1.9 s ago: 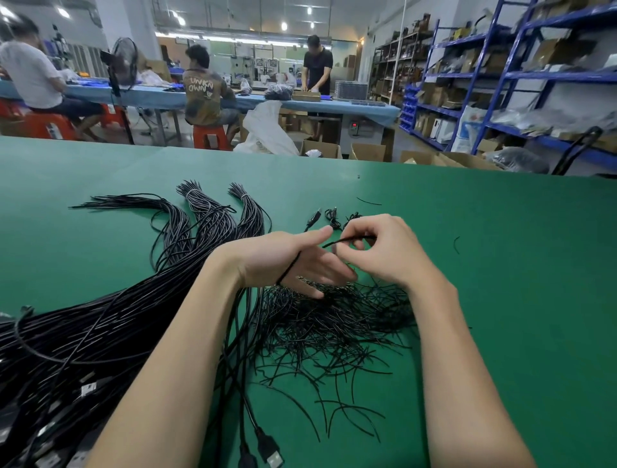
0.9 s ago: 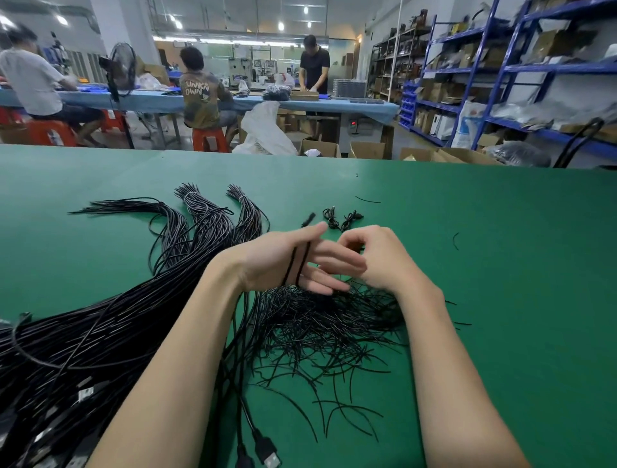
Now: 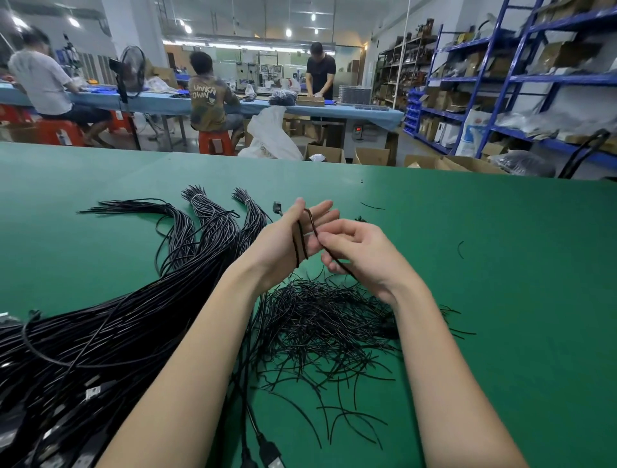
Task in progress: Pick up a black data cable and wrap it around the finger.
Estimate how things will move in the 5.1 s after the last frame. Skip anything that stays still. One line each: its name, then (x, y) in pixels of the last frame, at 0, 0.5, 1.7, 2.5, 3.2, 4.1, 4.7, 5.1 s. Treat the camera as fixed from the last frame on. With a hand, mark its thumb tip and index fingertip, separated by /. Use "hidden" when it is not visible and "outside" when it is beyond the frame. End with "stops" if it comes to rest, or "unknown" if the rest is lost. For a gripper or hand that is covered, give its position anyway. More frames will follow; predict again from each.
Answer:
black USB data cable: (305, 241) (301, 241) (324, 269) (327, 256) (325, 253) (359, 263) (353, 275) (346, 226)
left hand: (302, 202)/(332, 207) (309, 202)/(349, 223) (339, 235)/(353, 263) (332, 221)/(354, 242) (350, 248)/(357, 270) (364, 245)/(363, 265) (380, 271)/(375, 277) (354, 248)/(362, 257)
right hand: (320, 234)/(315, 237) (313, 264)/(332, 289) (347, 251)/(343, 247) (337, 255)/(340, 246) (369, 225)/(393, 256) (347, 207)/(357, 232) (334, 211)/(334, 217) (332, 229)/(332, 241)

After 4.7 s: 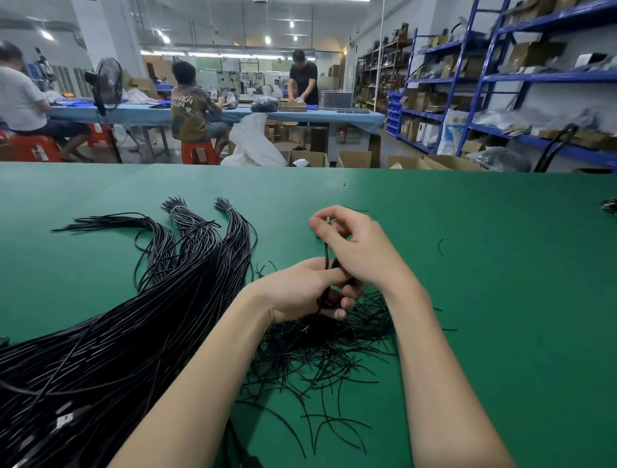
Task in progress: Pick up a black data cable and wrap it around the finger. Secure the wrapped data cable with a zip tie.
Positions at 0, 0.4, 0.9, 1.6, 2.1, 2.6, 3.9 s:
black USB data cable: (333, 280) (323, 232) (326, 250) (298, 243) (301, 251) (318, 230) (324, 259)
left hand: (359, 275)/(354, 281) (333, 252)/(341, 261) (324, 236)/(334, 253) (294, 223)/(305, 232) (301, 227)/(309, 239) (320, 240)/(330, 246) (327, 256)/(328, 251)
right hand: (311, 217)/(311, 223) (310, 235)/(310, 247) (323, 220)/(315, 232) (303, 281)/(302, 290) (308, 300)/(317, 309) (307, 229)/(303, 246) (327, 235)/(321, 242)

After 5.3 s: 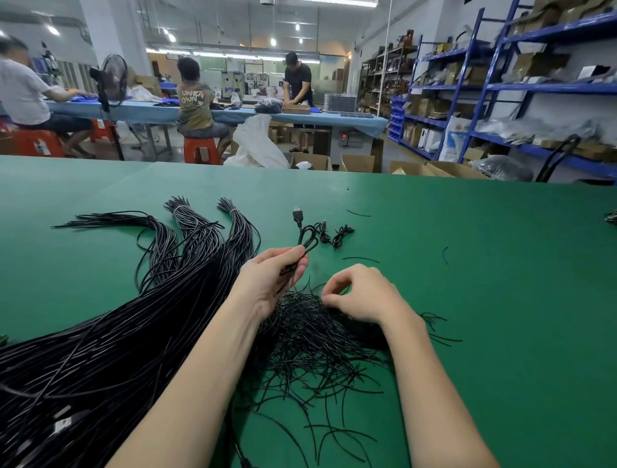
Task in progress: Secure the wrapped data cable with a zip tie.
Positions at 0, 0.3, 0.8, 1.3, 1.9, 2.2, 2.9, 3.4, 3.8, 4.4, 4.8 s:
black USB data cable: (300, 249) (299, 248) (304, 246) (312, 244) (328, 244) (328, 241) (328, 249) (330, 241) (332, 254) (334, 289) (333, 287)
thin black tie: hidden (337, 276) (344, 227) (316, 248) (328, 251) (326, 246) (326, 256) (333, 245) (334, 257) (330, 277) (325, 274)
left hand: (305, 252)/(303, 252) (304, 250)/(300, 251) (306, 248)/(304, 248) (313, 249)/(306, 250) (322, 255)/(319, 250) (320, 249)/(319, 247) (323, 249)/(325, 251) (323, 243)/(326, 237) (324, 252)/(332, 251) (331, 290)/(327, 288) (323, 290)/(320, 283)
right hand: (322, 295)/(321, 298) (337, 272)/(337, 275) (351, 228)/(351, 225) (316, 249)/(318, 260) (325, 254)/(324, 262) (322, 248)/(320, 258) (327, 263)/(323, 268) (330, 246)/(328, 251) (333, 260)/(329, 253) (326, 280)/(328, 285) (323, 275)/(328, 276)

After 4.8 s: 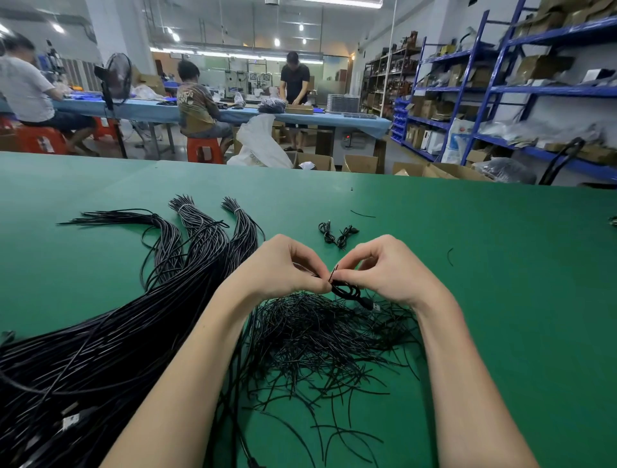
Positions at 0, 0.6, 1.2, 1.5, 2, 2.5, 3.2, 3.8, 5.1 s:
black USB data cable: (340, 288) (333, 273) (334, 269) (333, 262) (310, 270) (320, 265) (330, 239) (326, 245) (322, 250)
thin black tie: (333, 274) (334, 267) (341, 268) (341, 262) (325, 264) (323, 265) (337, 241) (333, 245) (328, 248)
left hand: (330, 290)/(327, 283) (332, 279)/(328, 274) (333, 275)/(338, 272) (336, 266)/(333, 254) (315, 249)/(322, 276) (320, 268)/(329, 273) (328, 248)/(328, 234) (328, 249)/(333, 246) (330, 249)/(336, 253)
right hand: (330, 275)/(335, 277) (335, 273)/(332, 269) (339, 277)/(339, 268) (343, 265)/(347, 263) (328, 264)/(330, 263) (325, 266)/(328, 262) (332, 243)/(332, 243) (348, 241)/(335, 243) (334, 254)/(332, 248)

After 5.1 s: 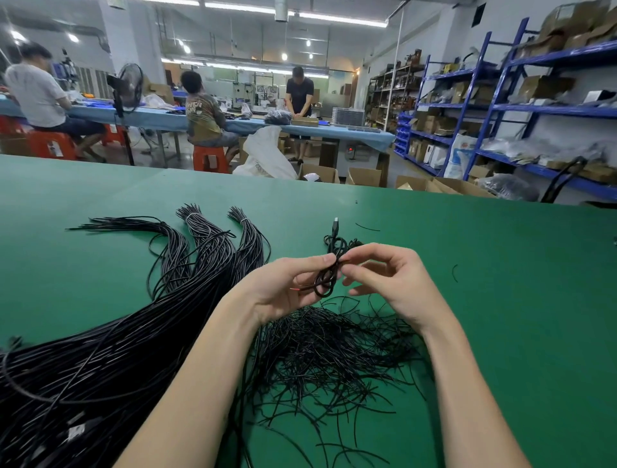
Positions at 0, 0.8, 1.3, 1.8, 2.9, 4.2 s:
black USB data cable: (331, 264) (340, 247) (335, 257) (334, 253) (331, 267) (331, 251)
thin black tie: (337, 263) (346, 251) (344, 256) (341, 256) (337, 267) (338, 250)
left hand: (339, 265)/(345, 268) (345, 256)/(345, 246) (328, 253)/(342, 285) (340, 265)/(341, 256) (337, 268)/(340, 273) (338, 247)/(339, 252)
right hand: (343, 269)/(341, 263) (344, 252)/(342, 252) (345, 256)/(347, 257) (340, 256)/(342, 257) (339, 268)/(340, 265) (340, 249)/(344, 258)

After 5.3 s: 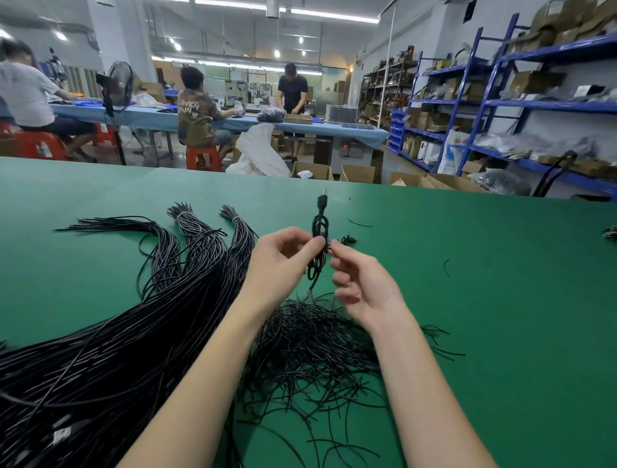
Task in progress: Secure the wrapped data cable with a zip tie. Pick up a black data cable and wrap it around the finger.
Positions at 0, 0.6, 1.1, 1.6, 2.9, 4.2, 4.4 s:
black USB data cable: (319, 246) (321, 243) (316, 253) (317, 249) (346, 268) (354, 249) (354, 249)
thin black tie: (328, 246) (328, 247) (325, 247) (320, 254) (348, 270) hidden hidden
left hand: (323, 239)/(321, 250) (324, 242)/(324, 248) (321, 247)/(325, 255) (318, 247)/(320, 253) (303, 267)/(311, 267) (310, 274)/(315, 277) (289, 279)/(295, 280)
right hand: (328, 246)/(329, 254) (327, 251)/(327, 255) (332, 245)/(331, 251) (318, 256)/(316, 268) (349, 277)/(352, 274) (305, 303)/(305, 301) (313, 298)/(311, 295)

